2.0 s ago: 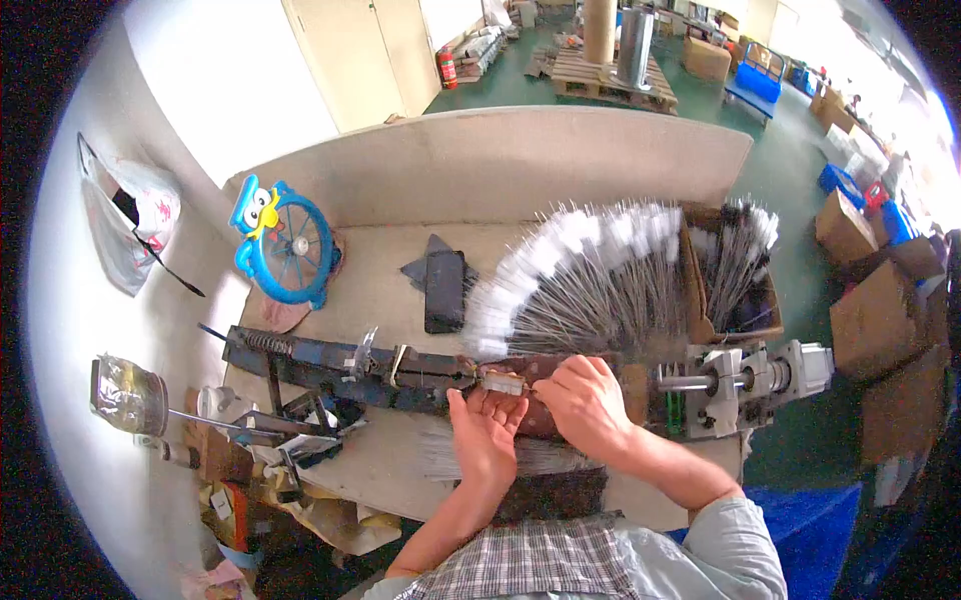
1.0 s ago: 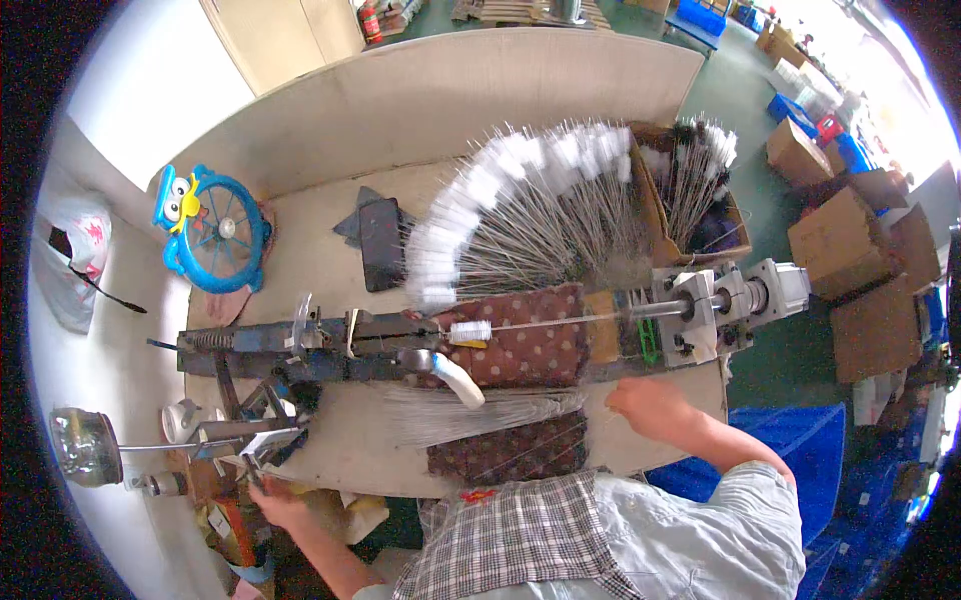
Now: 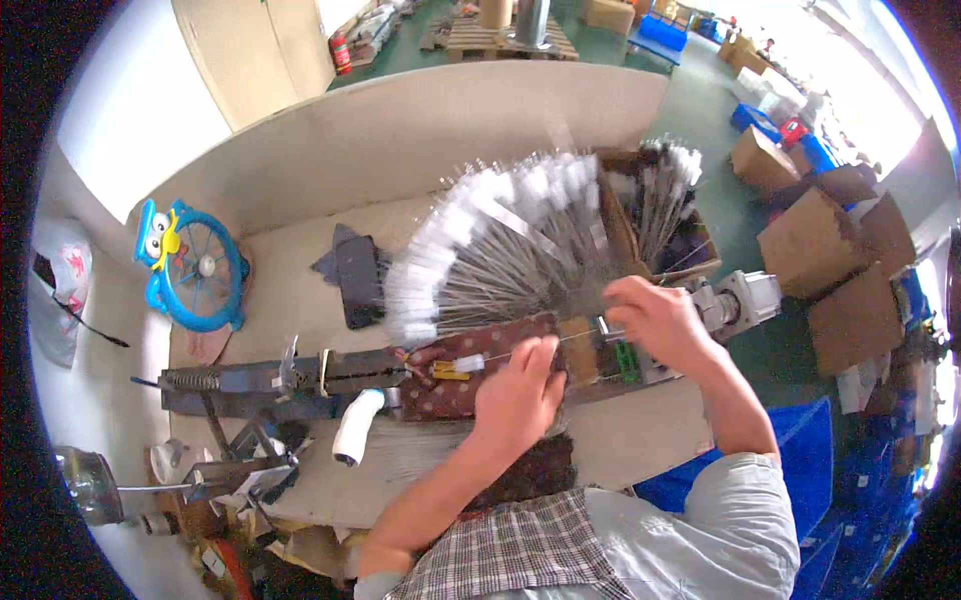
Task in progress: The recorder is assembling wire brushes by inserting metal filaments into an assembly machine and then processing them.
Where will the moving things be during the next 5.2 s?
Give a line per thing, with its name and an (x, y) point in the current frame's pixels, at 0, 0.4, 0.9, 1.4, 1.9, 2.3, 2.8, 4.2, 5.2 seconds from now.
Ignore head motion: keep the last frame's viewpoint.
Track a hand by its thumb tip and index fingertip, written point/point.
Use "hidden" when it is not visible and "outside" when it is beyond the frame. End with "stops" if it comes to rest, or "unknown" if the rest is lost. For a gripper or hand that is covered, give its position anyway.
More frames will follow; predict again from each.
white clamp lever handle: (357, 426) (357, 426) (357, 426) (434, 415) (429, 416) stops
small yellow bristle holder: (449, 371) (449, 371) hidden hidden hidden (469, 401) (492, 367) (445, 363) (438, 368)
wire brush with white bristles: (518, 351) (486, 317) hidden hidden hidden hidden hidden hidden hidden
wire brush with white bristles: (661, 285) (630, 306) (529, 355) (538, 351) (489, 355) (489, 355) (489, 355) (480, 356) (472, 366)
left hand: (558, 371)/(553, 352) (493, 325)/(496, 316) (397, 442)/(404, 434) (435, 403)/(430, 415) (419, 418)/(410, 419) (295, 462)/(304, 461) (334, 459)/(341, 462) (432, 378)/(447, 382) (434, 379)/(434, 379)
right hand: (619, 317)/(609, 302) (581, 320)/(585, 315) (421, 381)/(428, 375) (438, 375)/(433, 370) (466, 395)/(458, 390) (473, 409)/(466, 396) (506, 370)/(495, 351) (452, 361)/(452, 351) (454, 384)/(438, 367)

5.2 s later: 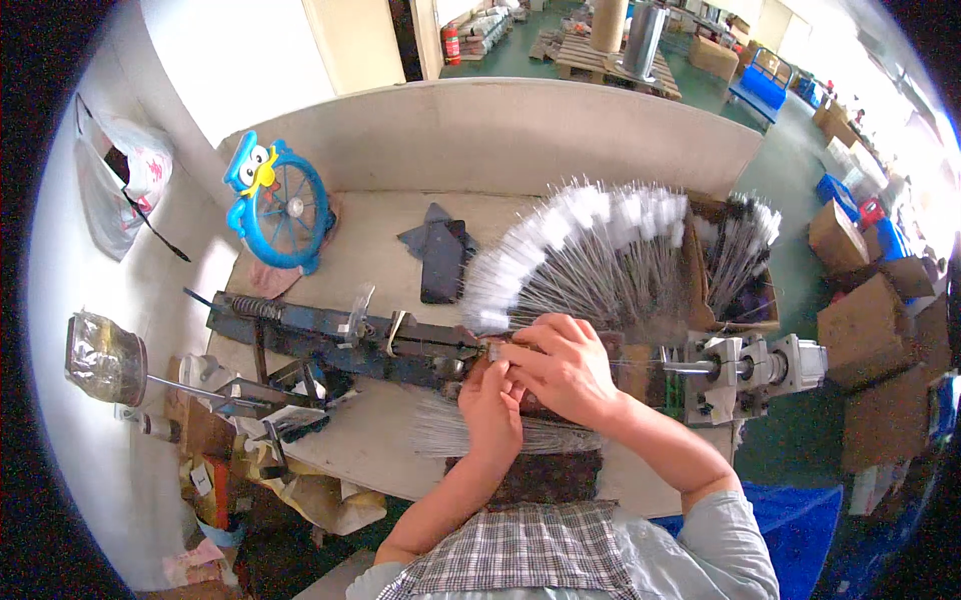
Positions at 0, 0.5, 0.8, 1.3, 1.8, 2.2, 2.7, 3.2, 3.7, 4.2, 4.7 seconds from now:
wire brush with white bristles: (547, 355) (551, 355) (555, 356) (561, 355) (575, 354) (607, 360) (607, 360) (607, 360) (607, 360) (623, 380) (573, 296)
wire brush with white bristles: hidden hidden hidden hidden hidden hidden hidden hidden hidden (747, 317) (661, 353)
dark metal cutter lever: (276, 450) (276, 450) (276, 450) (276, 450) (276, 450) (276, 450) (256, 437) (280, 446) stops
left hand: (501, 363)/(501, 363) (493, 361)/(496, 362) (500, 360)/(497, 354) (505, 360)/(500, 352) (451, 357)/(495, 347) (491, 398)/(493, 377) (249, 448)/(265, 448) (413, 405)/(426, 399) (425, 411)/(470, 422) (633, 384)/(635, 370) (578, 375)/(587, 354)
right hand: (520, 371)/(511, 351) (514, 368)/(510, 344) (526, 369)/(520, 347) (528, 370)/(522, 347) (556, 374)/(549, 363) (552, 444)/(557, 435) (574, 418)/(572, 416) (598, 435)/(591, 425) (644, 425)/(634, 406) (742, 335)/(736, 320) (646, 357)/(641, 353)

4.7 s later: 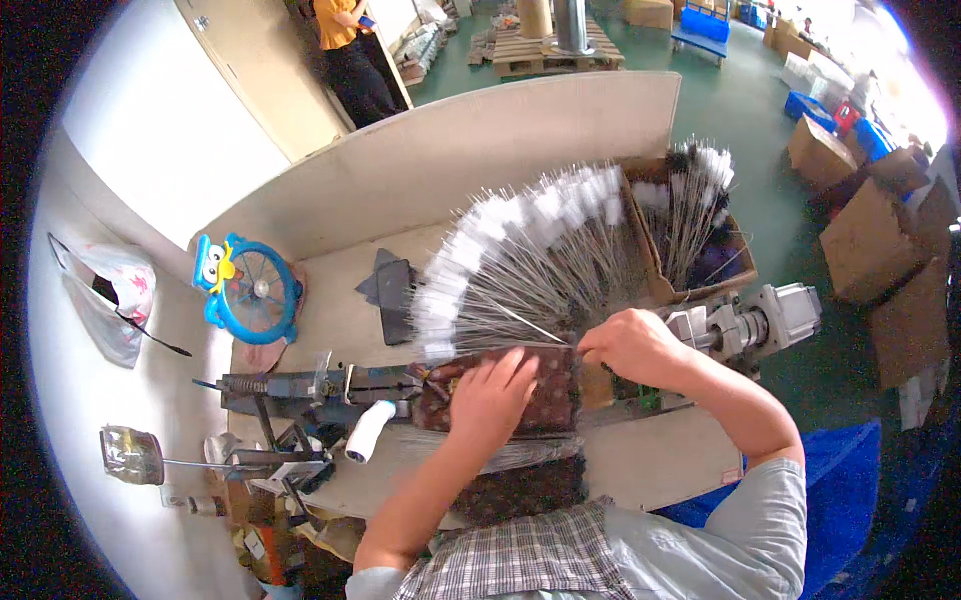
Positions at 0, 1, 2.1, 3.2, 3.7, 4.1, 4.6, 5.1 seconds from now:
white clamp lever handle: (369, 430) (450, 422) stops
small yellow bristle holder: hidden hidden (486, 413) (447, 363) (449, 381) stops
wire brush with white bristles: (616, 342) (535, 365) (514, 369) (514, 369) (505, 372) (496, 375) stops
left hand: (530, 387)/(531, 364) (456, 415)/(453, 428) (335, 456)/(343, 457) (443, 389)/(454, 394) (417, 390)/(449, 382) (436, 390)/(448, 387) stops
right hand: (591, 354)/(587, 350) (442, 383)/(450, 382) (501, 417)/(486, 407) (469, 372)/(466, 363) (455, 392)/(455, 371) (452, 397)/(442, 379) (457, 401)/(446, 382) (454, 398)/(445, 373)

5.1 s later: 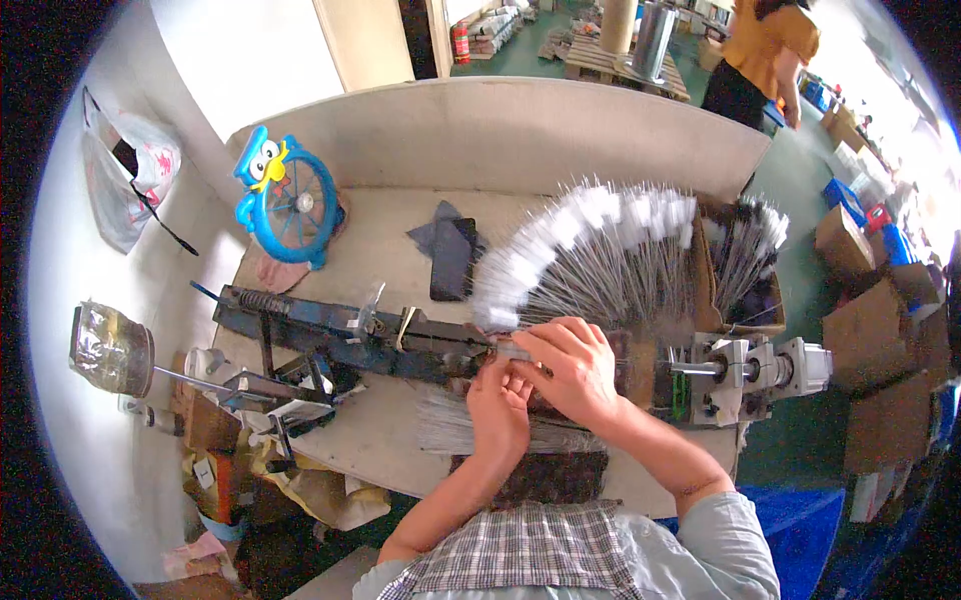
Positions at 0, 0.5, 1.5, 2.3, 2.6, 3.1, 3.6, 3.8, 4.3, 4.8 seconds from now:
white clamp lever handle: (493, 394) (493, 394) (493, 394) (511, 387) (430, 383) (430, 383) (430, 383) (427, 387) (501, 390) (486, 389)
small yellow bristle holder: (512, 355) (514, 354) (518, 362) (518, 362) (518, 362) (518, 362) (518, 362) (518, 362) (518, 362) (530, 368)
wire brush with white bristles: (556, 357) (555, 357) (572, 358) (572, 358) (572, 358) (575, 336) hidden hidden hidden hidden
wire brush with white bristles: hidden hidden hidden hidden hidden (681, 336) (591, 367) (575, 363) (573, 354) (552, 360)
dark metal cutter lever: (284, 442) (284, 442) (256, 433) (288, 441) stops
left hand: (498, 362)/(505, 358) (485, 355)/(505, 351) (241, 441)/(257, 440) (513, 372)/(542, 386) (419, 406)/(475, 428) (626, 342)/(622, 342) (483, 416)/(481, 407) (411, 393)/(438, 400) (498, 379)/(499, 384) (427, 387)/(426, 384)
right hand: (522, 367)/(523, 339) (550, 368)/(551, 347) (552, 445)/(558, 427) (600, 419)/(594, 410) (656, 402)/(651, 389) (667, 333)/(665, 321) (520, 365)/(526, 357) (490, 357)/(499, 353) (534, 364)/(535, 360) (524, 392)/(518, 380)

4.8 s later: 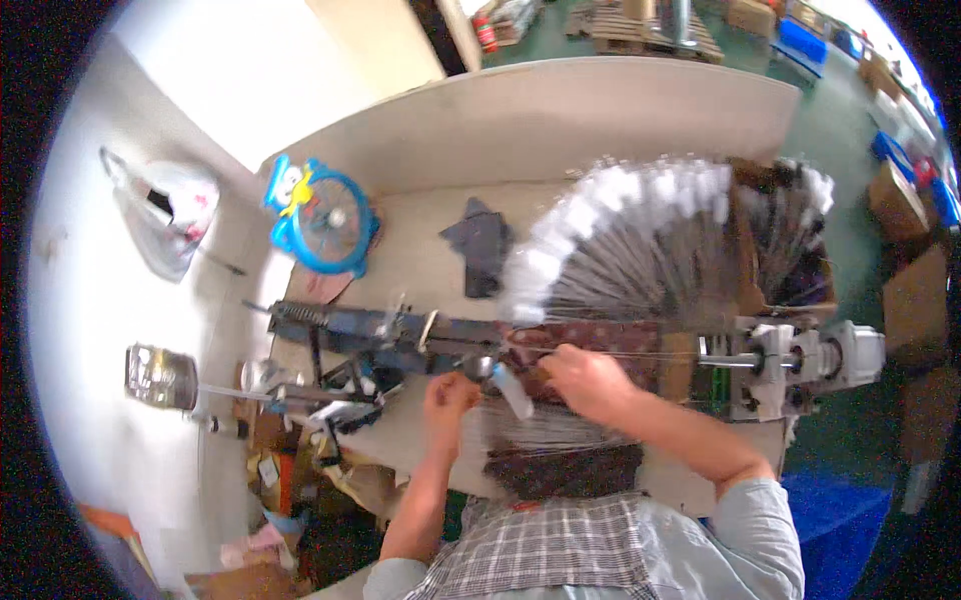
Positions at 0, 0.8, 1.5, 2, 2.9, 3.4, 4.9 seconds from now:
small yellow bristle holder: (555, 362) (576, 372) (588, 350) (541, 344) (534, 345) (533, 345) (545, 358)
left hand: (462, 382)/(463, 379) (385, 404)/(387, 408) (567, 353)/(571, 354) (527, 352)/(548, 364) (530, 353)/(532, 347) (522, 357)/(526, 353) (505, 363)/(538, 349)
right hand: (557, 385)/(550, 373) (595, 382)/(582, 361) (611, 353)/(610, 336) (548, 345)/(552, 334) (559, 363)/(551, 343) (542, 362)/(535, 338) (596, 354)/(598, 341)

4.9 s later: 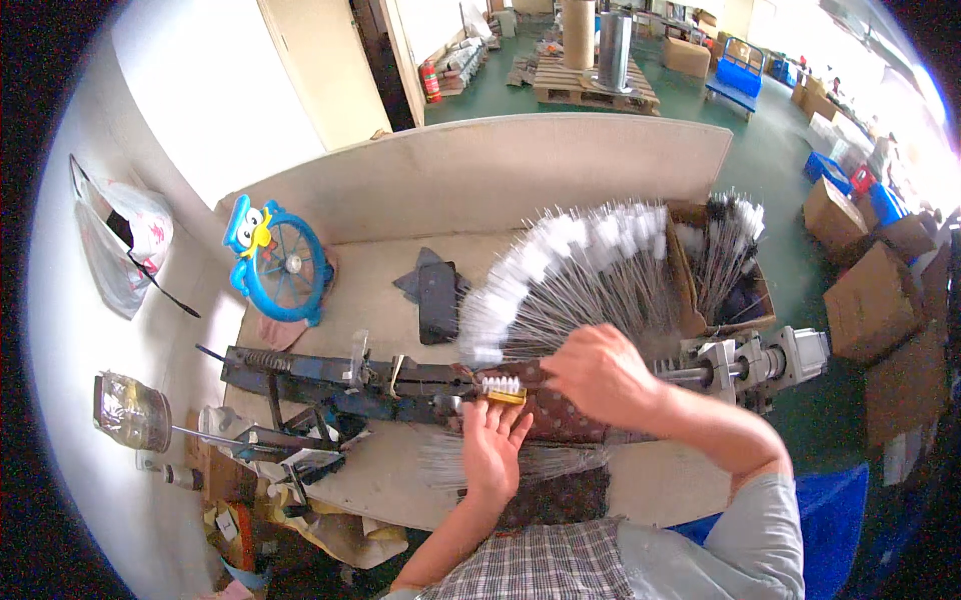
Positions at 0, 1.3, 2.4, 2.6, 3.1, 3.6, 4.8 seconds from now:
white clamp lever handle: (494, 416) (494, 416) (494, 416) (494, 416) (494, 416) (494, 416) (437, 423)
dark metal cutter lever: (293, 481) (272, 481) hidden hidden hidden hidden hidden
left hand: (469, 403)/(497, 389) (295, 496)/(280, 497) (412, 467)/(417, 481) (414, 463)/(417, 478) (422, 470)/(424, 483) (413, 463)/(417, 481) (427, 433)/(458, 445)
right hand: (557, 386)/(557, 374) (552, 318)/(548, 295) (613, 311)/(631, 293) (623, 323)/(640, 309) (624, 337)/(628, 337) (625, 328)/(634, 326) (597, 275)/(597, 268)

